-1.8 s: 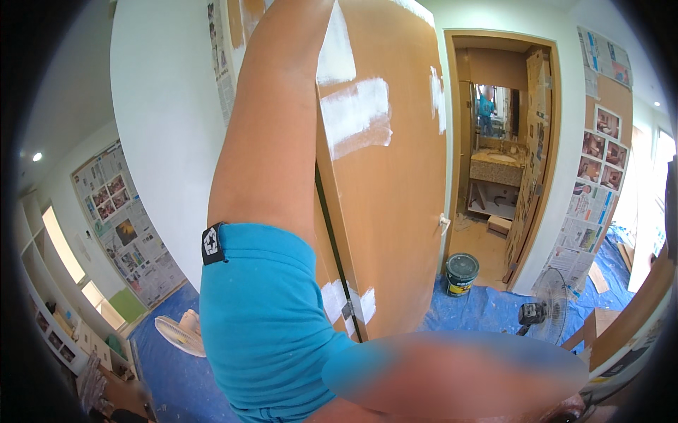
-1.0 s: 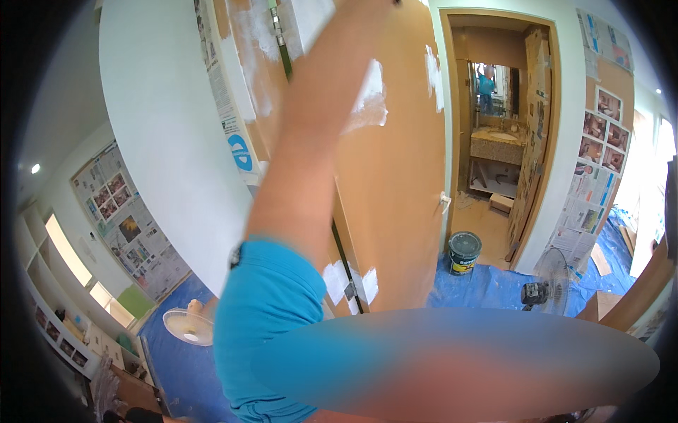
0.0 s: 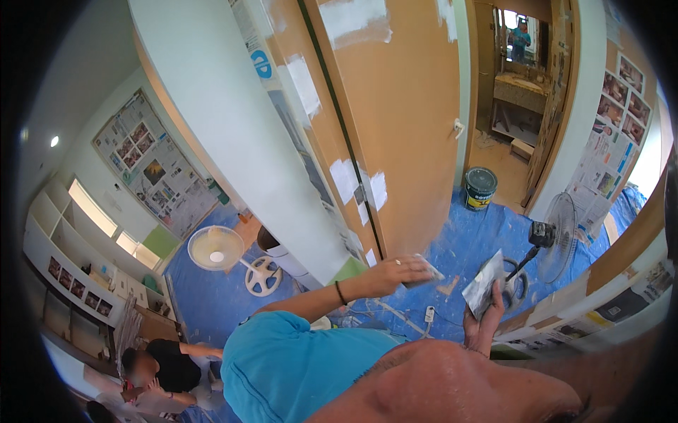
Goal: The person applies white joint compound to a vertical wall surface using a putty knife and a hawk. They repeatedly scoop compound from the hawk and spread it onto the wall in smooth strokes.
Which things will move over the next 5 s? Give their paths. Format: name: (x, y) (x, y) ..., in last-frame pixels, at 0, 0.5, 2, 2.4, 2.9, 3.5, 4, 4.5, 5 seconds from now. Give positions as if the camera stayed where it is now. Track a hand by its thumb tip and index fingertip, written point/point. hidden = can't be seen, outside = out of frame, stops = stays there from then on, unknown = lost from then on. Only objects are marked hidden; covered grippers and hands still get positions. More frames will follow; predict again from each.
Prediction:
small metal putty scraper: (423, 272) (341, 287) (335, 160) (327, 105) (319, 48) (312, 3) hidden hidden hidden
wide metal plate (hawk) with compound: (484, 283) (421, 310) (461, 241) (502, 272) (509, 285) (506, 285) (511, 288) stops
left hand: (407, 278)/(429, 271) (333, 291)/(342, 281) (331, 165)/(328, 151) outside outside outside outside outside outside
right hand: (498, 283)/(488, 274) (435, 309)/(429, 298) (469, 236)/(468, 231) (514, 271)/(514, 267) (519, 287)/(526, 283) (513, 287)/(523, 283) (518, 291)/(529, 288) (519, 286)/(531, 290) (522, 285)/(527, 288)

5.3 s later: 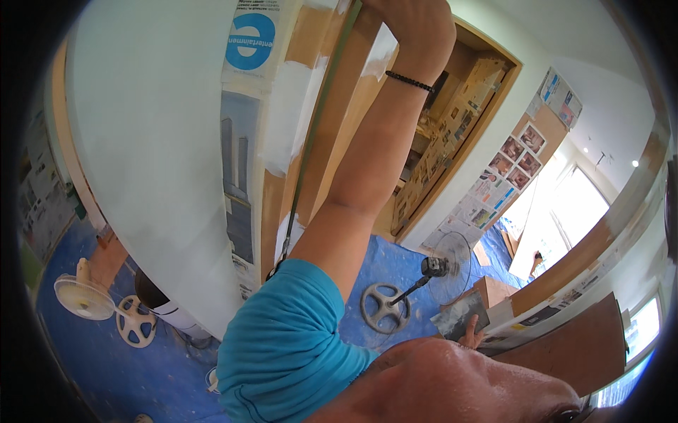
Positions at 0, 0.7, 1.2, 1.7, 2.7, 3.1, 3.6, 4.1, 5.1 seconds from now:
small metal putty scraper: hidden hidden hidden (423, 306) hidden hidden (385, 75) (386, 292) (414, 308)
wide metal plate (hawk) with compound: (462, 315) (460, 316) (457, 315) (447, 309) (445, 320) (441, 315) (433, 308) (431, 288) (428, 296)
left hand: outside outside (465, 18)/outside (415, 325)/(450, 323) outside outside (384, 86)/(386, 73) (379, 288)/(377, 279) (407, 329)/(424, 317)
right hand: (478, 315)/(474, 314) (476, 316)/(472, 314) (475, 314)/(469, 310) (458, 307)/(445, 299) (459, 318)/(449, 310) (454, 314)/(444, 306) (447, 306)/(438, 298) (453, 290)/(445, 279) (438, 292)/(426, 287)

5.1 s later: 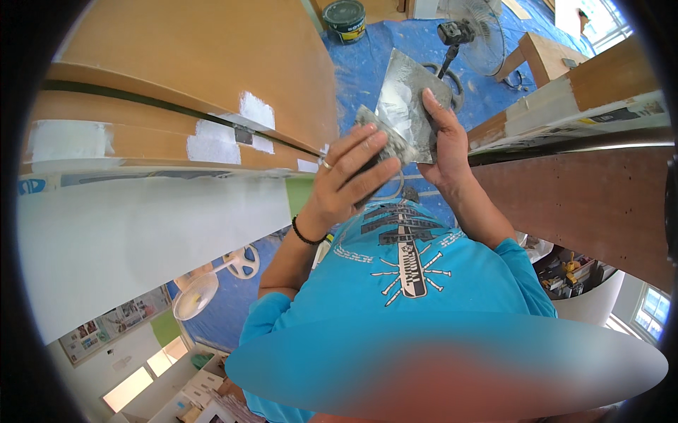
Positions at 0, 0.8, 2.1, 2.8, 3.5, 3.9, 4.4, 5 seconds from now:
small metal putty scraper: (381, 145) (356, 131) hidden hidden hidden hidden hidden hidden
wide metal plate (hawk) with compound: (414, 104) (435, 97) (520, 110) (523, 115) (524, 115) (522, 114) (516, 114) (516, 113)
left hand: (388, 178)/(398, 161) (349, 122)/(353, 116) unknown
right hand: (427, 93)/(408, 88) (443, 100)/(432, 81) (544, 119)/(543, 104) (545, 123)/(546, 109) (543, 123)/(546, 115) (540, 122)/(544, 115) (537, 122)/(540, 108) (537, 123)/(538, 109)

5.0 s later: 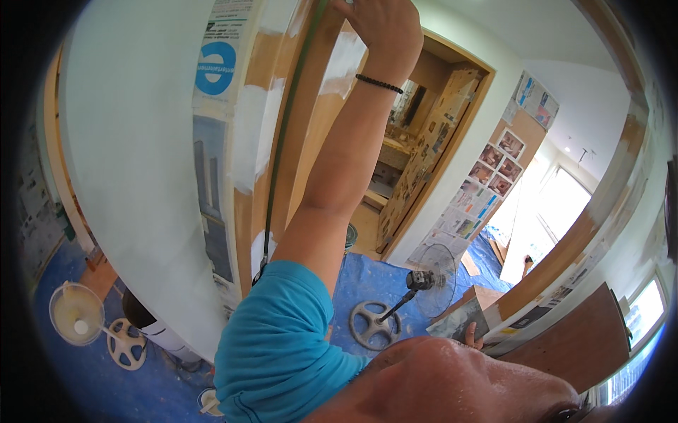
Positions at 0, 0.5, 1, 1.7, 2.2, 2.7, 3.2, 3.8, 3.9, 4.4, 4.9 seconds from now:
small metal putty scraper: hidden hidden hidden hidden hidden (322, 165) (390, 338) (383, 324) (384, 326) (366, 162) hidden
wide metal plate (hawk) with compound: (461, 320) (457, 324) (431, 331) (423, 325) (420, 322) (404, 328) (391, 319) (425, 304) (427, 305) (424, 300) (411, 307)
left hand: outside outside outside outside outside (327, 179)/(308, 171) (379, 355)/(404, 346) (377, 324)/(380, 317) (380, 324)/(381, 318) (369, 155)/(356, 131) outside
right hand: (474, 322)/(475, 318) (472, 324)/(474, 323) (448, 328)/(441, 326) (441, 321)/(434, 319) (438, 318)/(432, 314) (420, 321)/(410, 316) (397, 317)/(386, 317) (444, 302)/(436, 295) (443, 306)/(436, 299) (437, 299)/(428, 302) (424, 305)/(416, 303)

